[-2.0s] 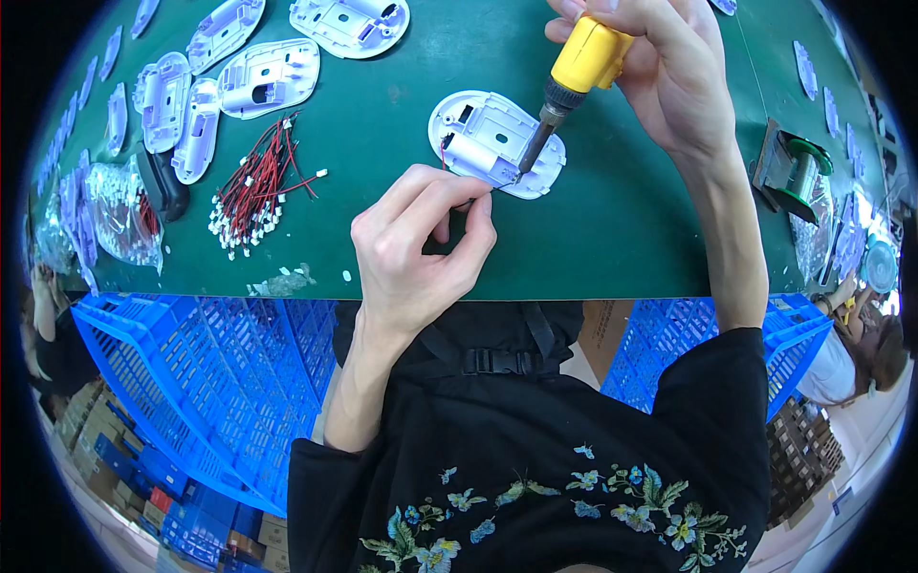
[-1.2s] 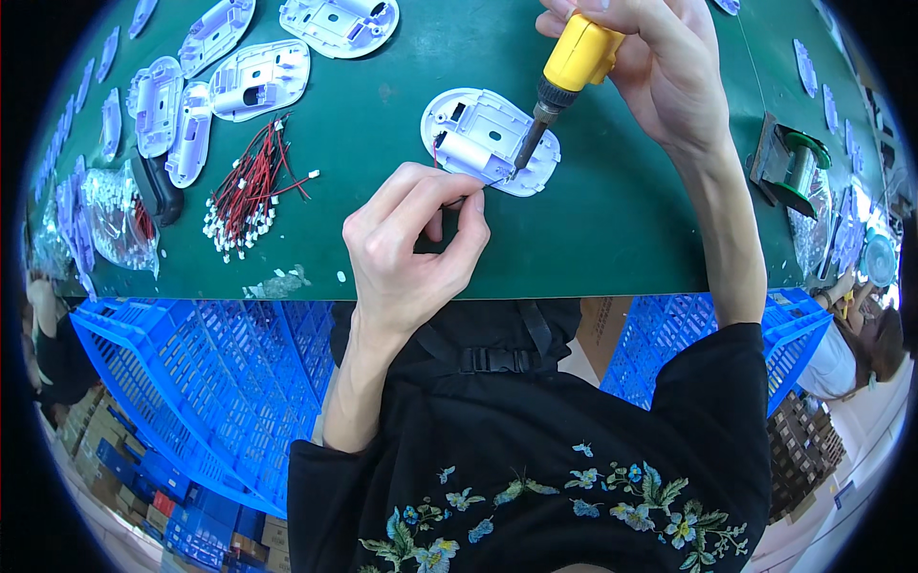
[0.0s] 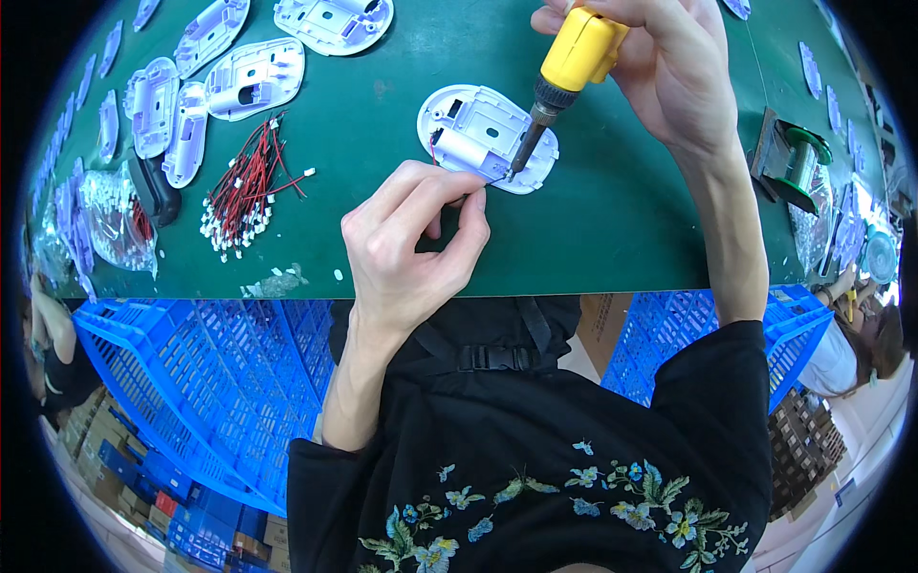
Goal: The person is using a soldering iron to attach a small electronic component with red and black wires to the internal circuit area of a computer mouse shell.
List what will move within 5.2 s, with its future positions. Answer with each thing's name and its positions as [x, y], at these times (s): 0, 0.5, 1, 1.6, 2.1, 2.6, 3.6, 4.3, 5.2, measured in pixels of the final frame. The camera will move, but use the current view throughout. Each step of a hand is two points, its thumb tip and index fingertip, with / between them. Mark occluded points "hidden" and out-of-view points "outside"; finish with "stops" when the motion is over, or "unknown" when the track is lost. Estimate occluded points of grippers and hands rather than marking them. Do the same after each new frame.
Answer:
yellow soldering iron: [571, 57] [566, 54] [569, 57] [656, 16] [813, 34] [759, 2] hidden outside outside
lavender mouse shell: [488, 138] [488, 138] [488, 138] [488, 138] [480, 140] [149, 370] hidden hidden hidden
lavender mouse shell: hidden hidden hidden hidden outside outside outside [446, 132] [446, 132]
right hand: outside outside [566, 4]/outside unknown

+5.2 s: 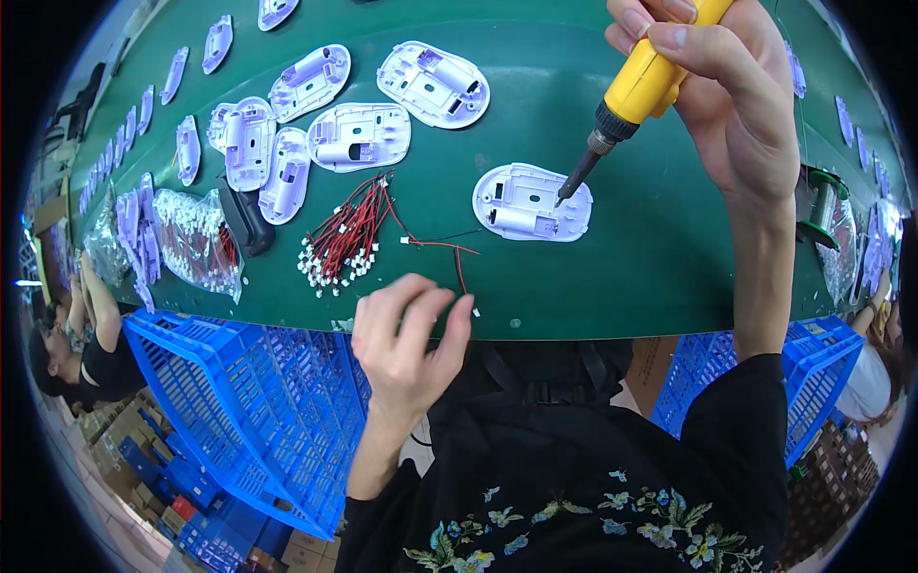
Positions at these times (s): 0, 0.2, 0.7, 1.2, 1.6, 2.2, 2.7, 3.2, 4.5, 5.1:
yellow soldering iron: [641, 86] [622, 88] [598, 100] [553, 98] [540, 103] [536, 105] [539, 103] [541, 101] [651, 111] [614, 121]
red and black wire with connector: [462, 279] [470, 264] [461, 290] [452, 247] [484, 253] [490, 231] [488, 226] [488, 224] [492, 237] [548, 240]
red and black wire with connector: [438, 244] [438, 244] [438, 244] [428, 200] [401, 196] stops
left hand: [459, 299]/[449, 287] [472, 277]/[451, 271] [441, 294]/[432, 291] [436, 250]/[423, 245] [471, 268]/[471, 253] [479, 237]/[474, 231] [476, 234]/[471, 227] [473, 232]/[470, 225] [529, 261]/[523, 251] [540, 254]/[537, 243]
right hand: [657, 34]/outside [635, 31]/outside [617, 49]/outside [549, 63]/outside [531, 71]/outside [530, 72]/outside [541, 64]/outside [543, 59]/outside [662, 71]/outside [611, 79]/outside

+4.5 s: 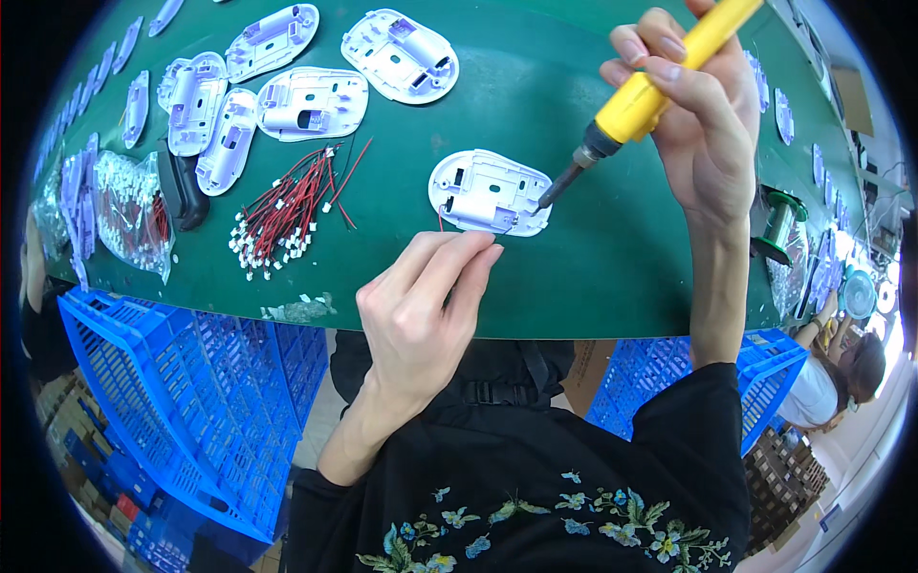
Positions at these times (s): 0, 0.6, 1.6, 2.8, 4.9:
yellow soldering iron: [631, 109] [590, 114] [580, 110] stops
red and black wire with connector: [442, 223] [501, 232] stops
left hand: [479, 252]/[474, 241] [490, 246]/[489, 234] stops
right hand: [652, 70]/outside [597, 70]/outside [586, 62]/outside [574, 59]/outside [574, 54]/outside

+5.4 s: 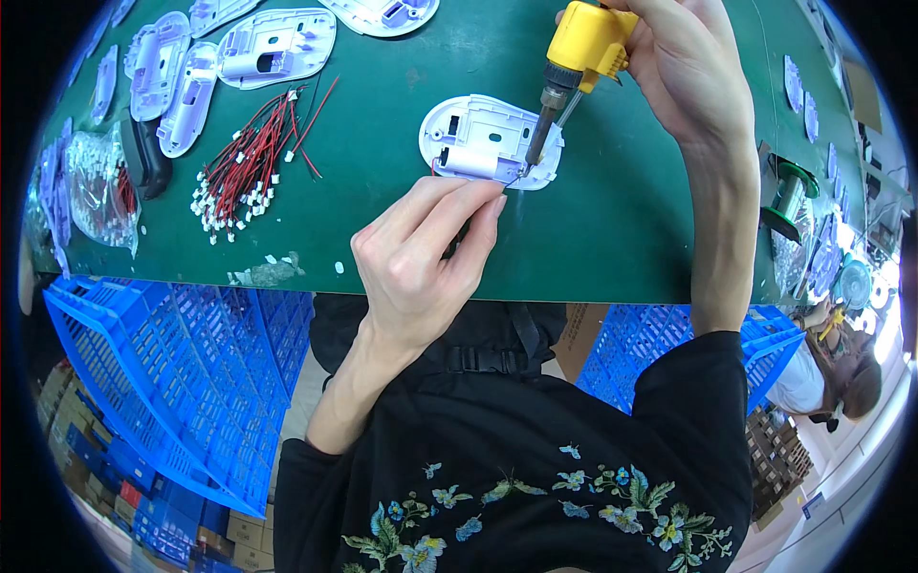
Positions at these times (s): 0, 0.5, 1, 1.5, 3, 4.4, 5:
yellow soldering iron: [584, 43] [581, 43] [582, 44] [584, 45] [617, 32] [770, 43] [823, 61]
left hand: [483, 201]/[488, 184] [483, 201]/[488, 184] [484, 204]/[489, 188] [485, 202]/[490, 186] [489, 204]/[489, 191] [153, 357]/[148, 350] [223, 193]/[201, 176]

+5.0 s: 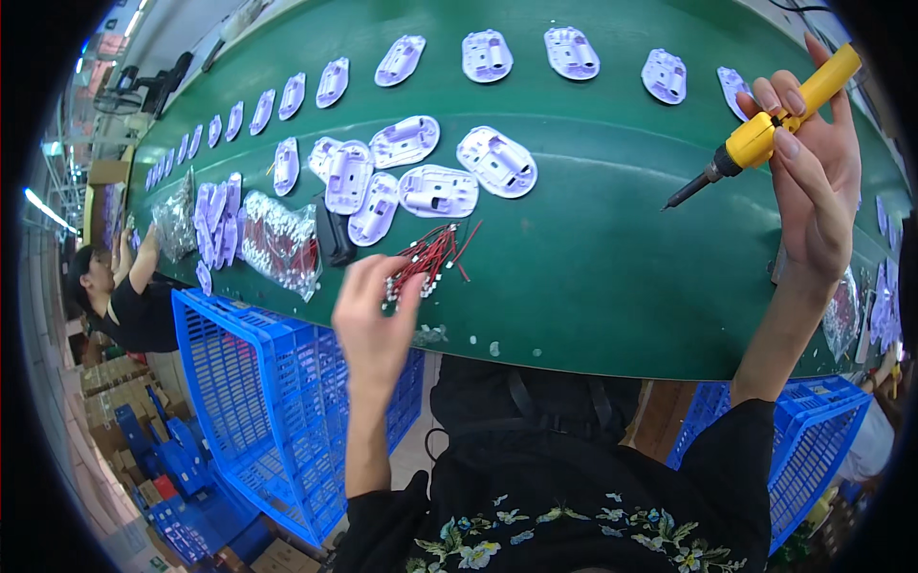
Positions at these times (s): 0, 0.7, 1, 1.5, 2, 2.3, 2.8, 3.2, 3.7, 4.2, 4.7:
yellow soldering iron: [755, 140] [675, 61] [674, 58] [740, 141] [840, 152] [865, 162] [821, 153] [614, 157] [548, 179] stops
lavender mouse shell: hidden hidden hidden hidden [807, 138] [724, 87] [634, 208] [540, 257] stops
left hand: [396, 278]/[383, 264] [338, 194]/[340, 194] [358, 193]/[355, 196] [400, 225]/[393, 213] [584, 155]/[560, 124] [696, 98]/[667, 71] [582, 220]/[581, 197] [497, 283]/[500, 283] [506, 292]/[504, 289] stops
right hand: [780, 137]/[784, 38] [675, 62]/[705, 7] [671, 69]/[700, 7] [764, 120]/[759, 23] unknown

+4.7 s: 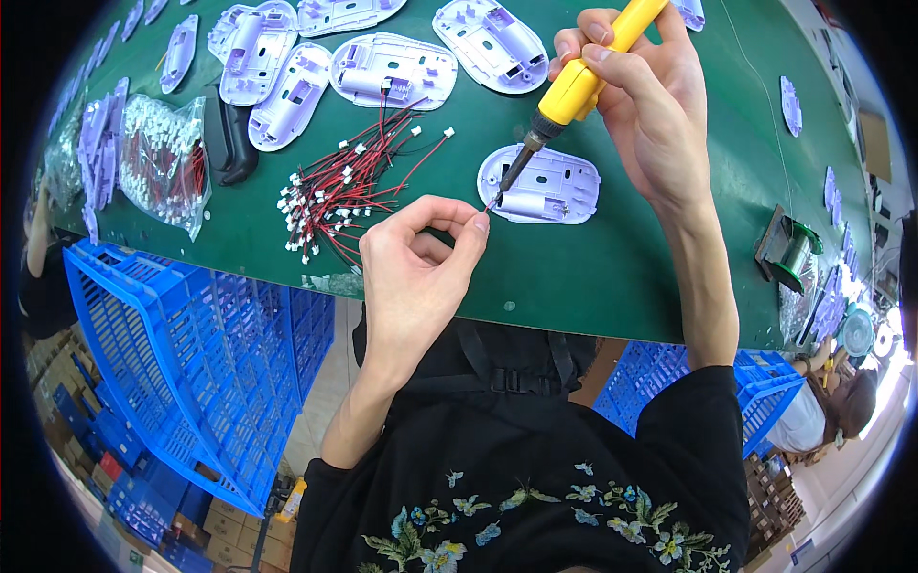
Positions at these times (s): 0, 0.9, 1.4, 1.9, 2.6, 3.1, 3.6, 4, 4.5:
yellow soldering iron: [571, 90] [575, 92] [577, 94] [616, 83] [726, 129] [658, 123] [643, 116] stops
red and black wire with connector: [489, 208] [490, 207] [490, 208] [489, 207] [486, 208] [540, 221] [548, 219] stops
left hand: [482, 219]/[473, 219] [478, 220]/[473, 222] [480, 220]/[473, 219] [478, 221]/[473, 221] [478, 223]/[476, 208] [537, 239]/[537, 225] [540, 236]/[536, 219] stops
right hand: [574, 56]/outside [581, 59]/outside [586, 59]/outside [643, 51]/outside [754, 124]/[777, 22] [683, 98]/[702, 6] [658, 85]/[679, 8] stops

